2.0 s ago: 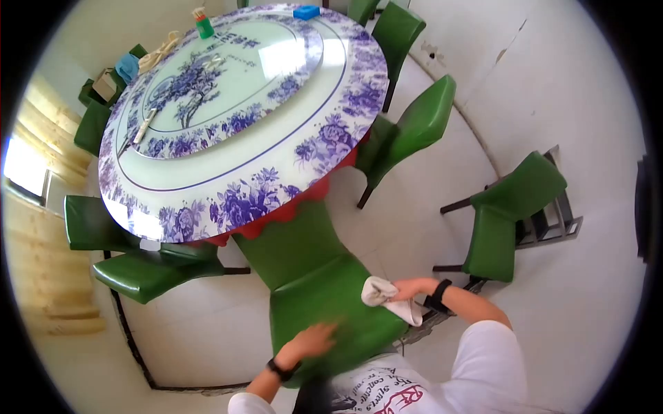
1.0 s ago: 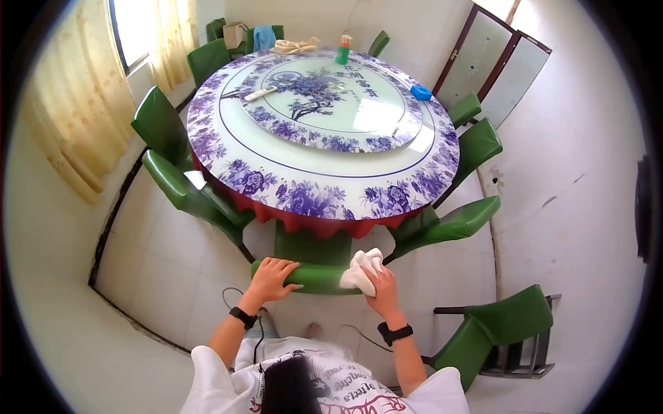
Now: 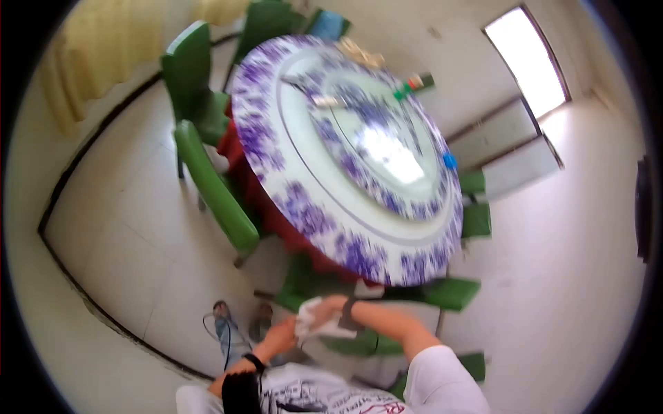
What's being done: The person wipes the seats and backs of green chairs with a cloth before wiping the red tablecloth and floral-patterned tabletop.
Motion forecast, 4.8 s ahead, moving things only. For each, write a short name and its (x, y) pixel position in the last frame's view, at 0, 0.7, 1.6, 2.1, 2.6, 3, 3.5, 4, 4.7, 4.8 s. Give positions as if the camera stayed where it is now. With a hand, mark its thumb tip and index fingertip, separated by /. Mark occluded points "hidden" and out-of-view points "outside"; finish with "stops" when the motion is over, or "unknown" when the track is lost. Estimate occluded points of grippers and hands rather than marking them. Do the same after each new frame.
white cloth: (314, 319) (283, 304) (362, 337) (421, 353) (392, 358) (322, 339) (381, 346) (334, 333) (366, 346) (369, 342)
left hand: (298, 335)/(298, 319) (283, 326)/(279, 316) (336, 366)/(364, 358) (402, 361)/(421, 358) (380, 364)/(394, 367) (306, 357)/(316, 358) (370, 362)/(379, 356) (326, 337)/(333, 334) (358, 366)/(369, 362) (361, 360)/(371, 356)
right hand: (313, 332)/(306, 316) (286, 318)/(286, 311) (350, 361)/(348, 353) (405, 361)/(418, 356) (369, 357)/(383, 356) (293, 339)/(312, 335) (365, 341)/(370, 341) (330, 332)/(332, 334) (347, 341)/(352, 342) (355, 336)/(362, 338)

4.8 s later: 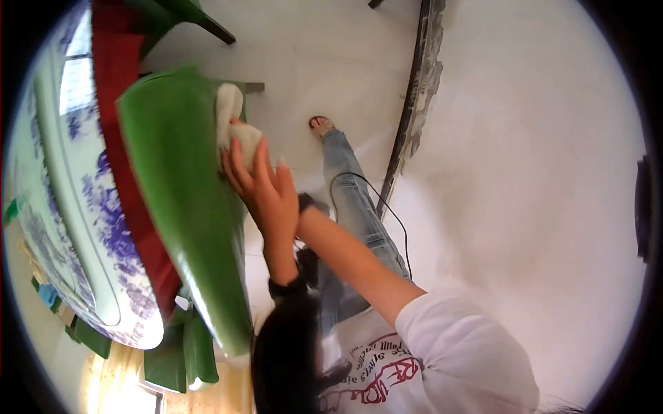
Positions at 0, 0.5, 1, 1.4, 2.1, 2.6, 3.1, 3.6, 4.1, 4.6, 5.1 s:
white cloth: (236, 124) (258, 141) (245, 169) (242, 127) (289, 303) (300, 340) (228, 372) (200, 392) (197, 396) (196, 389) (185, 354)
left hand: (282, 163)/(267, 136) (271, 159)/(268, 150) (276, 208)/(266, 190) (270, 156)/(259, 136) (275, 359)/(260, 358) (285, 340)/(281, 335) (239, 363)/(234, 359) (225, 402)/(213, 407) (214, 395)/(199, 401) (205, 391)/(190, 392) (185, 372)/(177, 362)
right hand: (237, 148)/(238, 121) (253, 170)/(252, 153) (254, 209)/(254, 191) (241, 179)/(237, 162) (286, 305)/(274, 292) (308, 346)/(301, 337) (240, 378)/(218, 367) (216, 389)/(201, 397) (204, 393)/(196, 399) (204, 391)/(192, 388) (186, 359)/(184, 356)

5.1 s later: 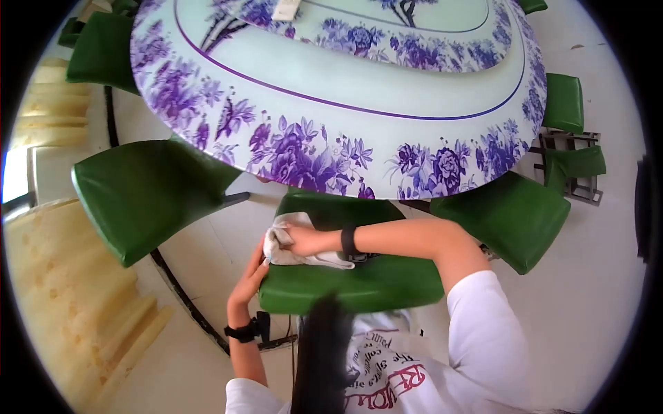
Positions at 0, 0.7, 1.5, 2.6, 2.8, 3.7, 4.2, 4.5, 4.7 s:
white cloth: (290, 242) (319, 230) hidden (386, 300) (393, 294) (429, 259) (442, 244) (392, 337) (247, 340)
left hand: (268, 263)/(267, 238) (314, 226)/(331, 214) (319, 211)/(334, 200) (351, 343)/(376, 310) (369, 330)/(378, 293) (367, 284)/(369, 268) (374, 300)/(386, 290) (332, 356)/(327, 367) (266, 347)/(225, 357)
right hand: (278, 249)/(270, 240) (324, 229)/(320, 229) (341, 223)/(340, 220) (394, 322)/(374, 311) (392, 315)/(380, 300) (391, 204)/(392, 195) (440, 261)/(443, 244) (391, 348)/(411, 327) (269, 339)/(248, 344)

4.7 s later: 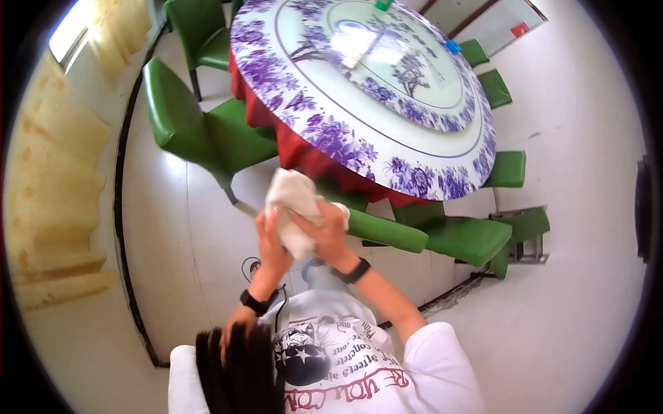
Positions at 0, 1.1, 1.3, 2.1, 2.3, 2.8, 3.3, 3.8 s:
white cloth: (294, 210) (327, 227) (270, 209) (389, 258) (409, 265) (427, 283) (372, 287) (373, 300)
green chair: (363, 223) (363, 223) (363, 223) (363, 223) (361, 219) (352, 227) (336, 250) (330, 264)
left hand: (301, 232)/(277, 208) (343, 238)/(336, 230) (284, 221)/(267, 213) (289, 196)/(283, 187) (331, 189)/(325, 189) (327, 213)/(321, 214) (298, 288)/(297, 278) (285, 306)/(279, 282)
right hand: (305, 226)/(293, 216) (334, 238)/(326, 234) (277, 221)/(267, 218) (406, 269)/(409, 264) (407, 276)/(411, 271) (419, 296)/(430, 288) (375, 299)/(375, 284) (374, 303)/(372, 295)

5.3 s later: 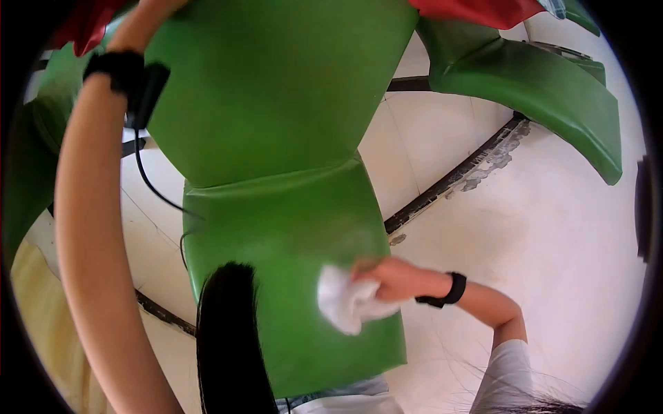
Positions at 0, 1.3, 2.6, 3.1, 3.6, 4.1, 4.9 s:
white cloth: (347, 298) hidden (376, 77) (354, 158) (310, 188) (273, 214) outside
green chair: (278, 176) (278, 176) (278, 176) (278, 176) (278, 176) (278, 176) (258, 319)
left hand: outside (97, 40)/(89, 22) (294, 64)/(319, 33) (273, 160)/(303, 136) (215, 117)/(219, 83) (268, 244)/(264, 223) outside
right hand: (367, 273)/(348, 264) (110, 59)/(110, 44) (377, 85)/(370, 57) (375, 151)/(358, 137) (248, 117)/(231, 101) (274, 234)/(270, 224) outside

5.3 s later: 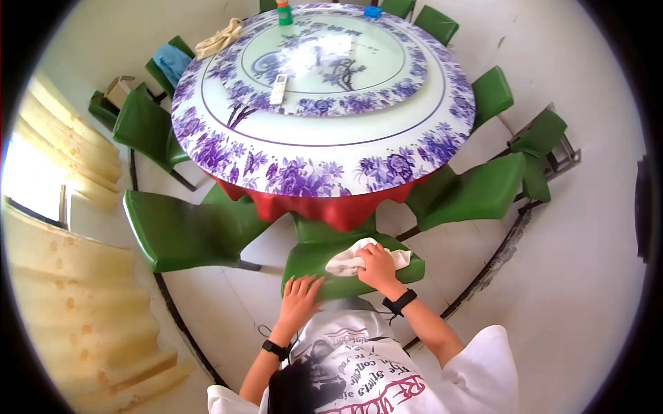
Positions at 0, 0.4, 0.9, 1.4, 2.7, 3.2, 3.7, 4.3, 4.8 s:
white cloth: (357, 258) (346, 225) (238, 229) (152, 229) (134, 287) (117, 271) (130, 250) (143, 244) (177, 209)
green chair: (342, 257) (344, 238) (354, 236) stops
green chair: (195, 230) (195, 230) (195, 230) (195, 230) (194, 255) (170, 254) (168, 264) stops
left hand: (320, 303)/(322, 277) (311, 269)/(313, 242) (153, 267)/(146, 249) (134, 264)/(131, 249) (118, 263)/(122, 264) (98, 255)/(102, 254) (97, 270)/(102, 266) (106, 258)/(111, 261) (168, 208)/(172, 203)
right hand: (363, 265)/(359, 257) (357, 226)/(354, 217) (246, 241)/(246, 228) (151, 242)/(155, 230) (129, 289)/(134, 286) (108, 275)/(121, 274) (125, 252)/(127, 252) (143, 249)/(146, 248) (175, 211)/(178, 210)

